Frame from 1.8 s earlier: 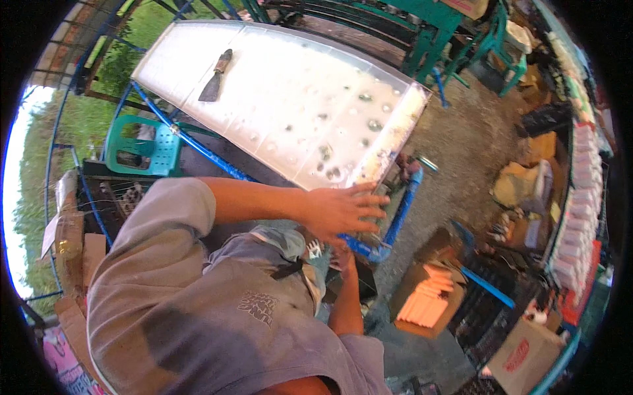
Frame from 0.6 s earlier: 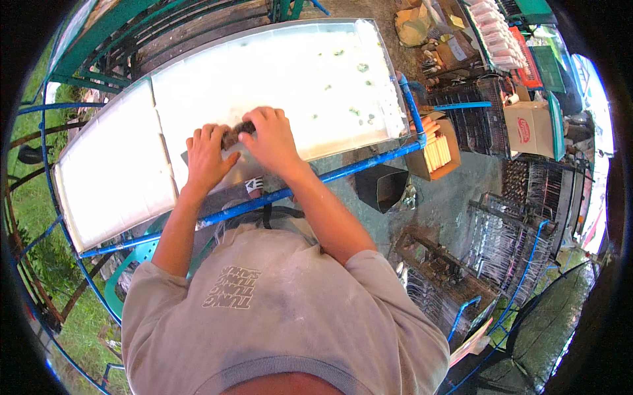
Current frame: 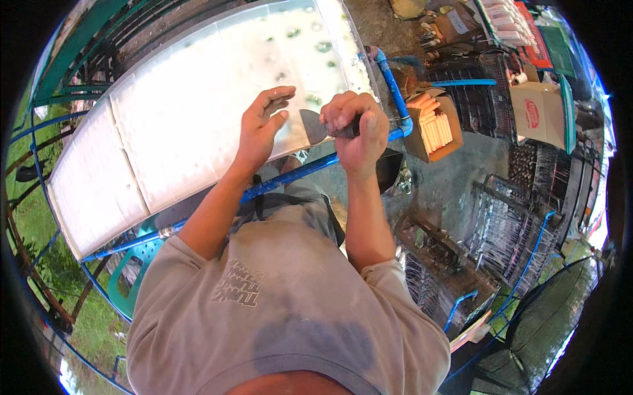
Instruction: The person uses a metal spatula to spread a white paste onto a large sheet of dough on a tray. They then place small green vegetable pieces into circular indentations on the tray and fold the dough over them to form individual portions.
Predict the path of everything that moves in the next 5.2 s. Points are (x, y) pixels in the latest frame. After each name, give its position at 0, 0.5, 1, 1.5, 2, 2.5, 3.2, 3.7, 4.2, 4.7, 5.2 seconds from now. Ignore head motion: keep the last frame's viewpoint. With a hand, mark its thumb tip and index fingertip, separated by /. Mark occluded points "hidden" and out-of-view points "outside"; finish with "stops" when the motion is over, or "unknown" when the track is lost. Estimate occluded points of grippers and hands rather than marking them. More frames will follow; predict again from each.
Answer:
metal scraper with dark handle: (326, 126) (323, 116) (313, 106) (301, 111) (291, 131) (306, 128) (297, 110) (300, 126) (304, 145) (380, 150) (351, 131)
left hand: (287, 114)/(292, 90) (280, 121)/(285, 108) (279, 119)/(285, 108) (276, 121)/(285, 106) (256, 147)/(256, 144) (276, 141)/(276, 136) (297, 119)/(298, 119) (286, 113)/(294, 112) (306, 123)/(326, 102) (330, 102)/(328, 92) (333, 96)/(329, 86)
right hand: (365, 110)/(344, 120) (356, 90)/(338, 112) (324, 61)/(322, 91) (269, 144)/(277, 144) (239, 168)/(244, 161) (259, 160)/(264, 155) (285, 141)/(283, 130) (281, 141)/(285, 136) (291, 189)/(299, 184) (406, 169)/(421, 171) (351, 144)/(365, 144)

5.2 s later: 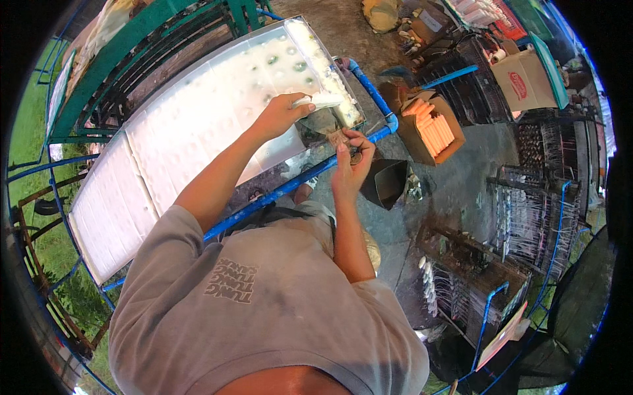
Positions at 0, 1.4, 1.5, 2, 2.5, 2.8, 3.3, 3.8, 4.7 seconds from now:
metal scraper with dark handle: (332, 131) (318, 130) (322, 133) (314, 115) (326, 132) (331, 126) (311, 107) (315, 100) (300, 100)
left hand: (314, 107)/(311, 101) (311, 115)/(307, 100) (314, 115)/(309, 102) (315, 102)/(311, 94) (312, 94)/(302, 101) (311, 102)/(306, 103) (301, 85)/(300, 91) (295, 68)/(296, 73) (291, 62)/(290, 61)
right hand: (336, 145)/(350, 142) (327, 161)/(331, 140) (326, 161)/(330, 139) (311, 134)/(317, 116) (332, 156)/(339, 142) (338, 150)/(346, 139) (315, 117)/(321, 105) (318, 116)/(325, 103) (308, 111)/(308, 101)

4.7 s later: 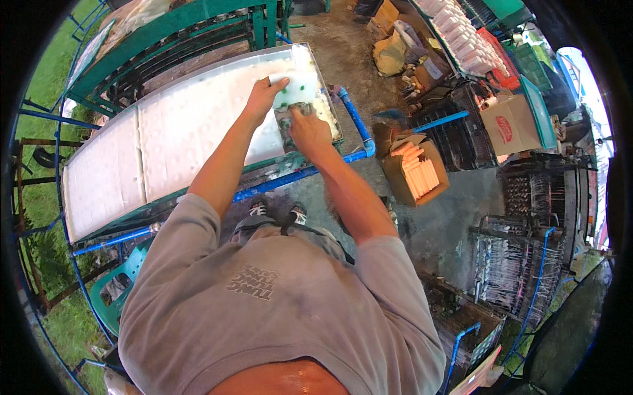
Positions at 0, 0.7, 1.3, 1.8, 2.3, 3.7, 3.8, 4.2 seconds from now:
metal scraper with dark handle: (290, 115) (287, 115) (291, 112) (285, 100) (288, 113) (286, 79) (289, 76) (288, 97)
white slab with green spots: (294, 85) (290, 79) (292, 69) (289, 65) (290, 62) (292, 47) (291, 43) (274, 45)
left hand: (288, 79)/(289, 79) (286, 71)/(287, 73) (285, 55)/(287, 59) (279, 50)/(282, 53) (283, 43)/(285, 47) (278, 26)/(285, 30) (278, 27)/(284, 29) (254, 33)/(259, 30)
right hand: (295, 126)/(297, 117) (289, 134)/(292, 126) (293, 135)/(299, 124) (282, 112)/(288, 101) (288, 132)/(293, 118) (279, 90)/(289, 79) (282, 84)/(292, 76) (287, 110)/(298, 98)

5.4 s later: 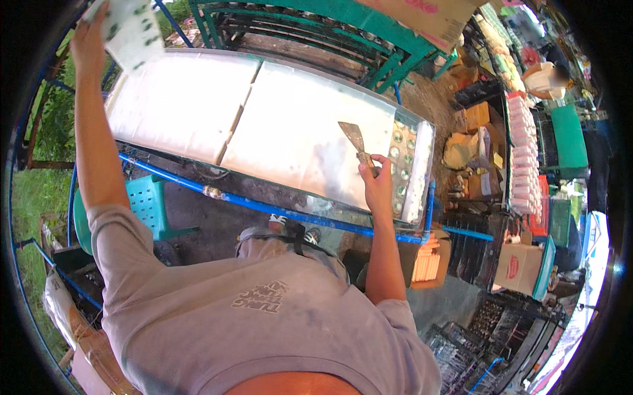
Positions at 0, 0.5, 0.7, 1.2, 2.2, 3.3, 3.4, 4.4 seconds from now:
metal scraper with dark handle: (360, 148) (382, 191) (391, 201) (394, 206) (392, 195) (382, 204) (381, 205) (381, 192)
white slab with green spots: (129, 32) (173, 98) stops
left hand: (112, 18)/(103, 12) (321, 185)/(329, 168) (364, 211)/(372, 191) (354, 213)/(360, 197) (350, 212)/(357, 198) (342, 203)/(353, 176) (338, 203)/(348, 175) (360, 214)/(370, 190)
right hand: (361, 167)/(373, 159) (396, 212)/(402, 196) (406, 214)/(411, 203) (401, 216)/(410, 205) (398, 205)/(405, 194) (383, 213)/(385, 196) (385, 214)/(386, 198) (380, 202)/(390, 192)

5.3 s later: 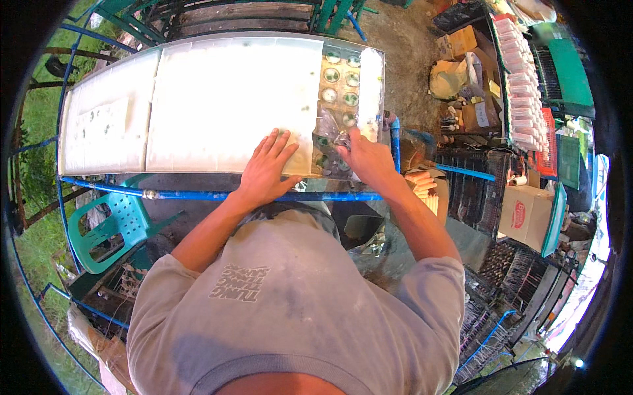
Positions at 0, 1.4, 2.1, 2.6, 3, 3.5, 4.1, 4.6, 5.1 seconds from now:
metal scraper with dark handle: (334, 130) (311, 122) (319, 104) (339, 90) (321, 81) (340, 70) (324, 68) (336, 44) (298, 53)
white dimpled slab: (296, 102) (296, 102) (296, 102) (296, 102) (296, 102) (296, 102) (292, 100) (296, 93) (126, 82)
left hand: (296, 176)/(296, 143) (297, 159)/(290, 123) (301, 136)/(289, 99) (313, 123)/(298, 89) (313, 110)/(296, 76) (313, 108)/(303, 72) (289, 80)/(268, 56) (288, 83)/(286, 72) (113, 84)/(116, 76)
right hand: (340, 150)/(355, 140) (310, 131)/(320, 122) (320, 111)/(329, 99) (351, 108)/(365, 97) (316, 90)/(326, 79) (348, 86)/(363, 78) (321, 80)/(331, 67) (334, 58)/(345, 40) (301, 79)/(315, 72)

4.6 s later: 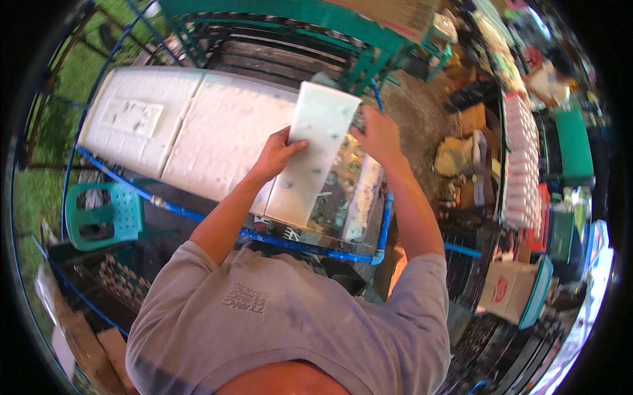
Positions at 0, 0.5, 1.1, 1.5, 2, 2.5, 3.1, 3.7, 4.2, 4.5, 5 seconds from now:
metal scraper with dark handle: (354, 117) (321, 118) (197, 144) (307, 187) (276, 205) (298, 194) (291, 167) (295, 153) (302, 136) (309, 138) (308, 118)
white dimpled slab: (311, 153) (174, 93) (144, 119) (131, 117) stops
left hand: (306, 143)/(307, 132) (162, 88)/(165, 81) (130, 125)/(129, 127) (194, 116)/(196, 101) (258, 215)/(259, 168) (258, 214)/(262, 167) (275, 198)/(273, 153) (285, 173)/(284, 135) (289, 164)/(287, 126) (287, 154)/(286, 120) (278, 142)/(277, 112)
right hand: (350, 128)/(363, 114) (318, 142)/(331, 138) (200, 162)/(217, 154) (313, 211)/(326, 197) (271, 215)/(285, 202) (299, 207)/(312, 196) (287, 178)/(301, 168) (294, 162)/(305, 149) (299, 144)/(309, 132) (312, 148)/(324, 138) (304, 126)/(318, 117)

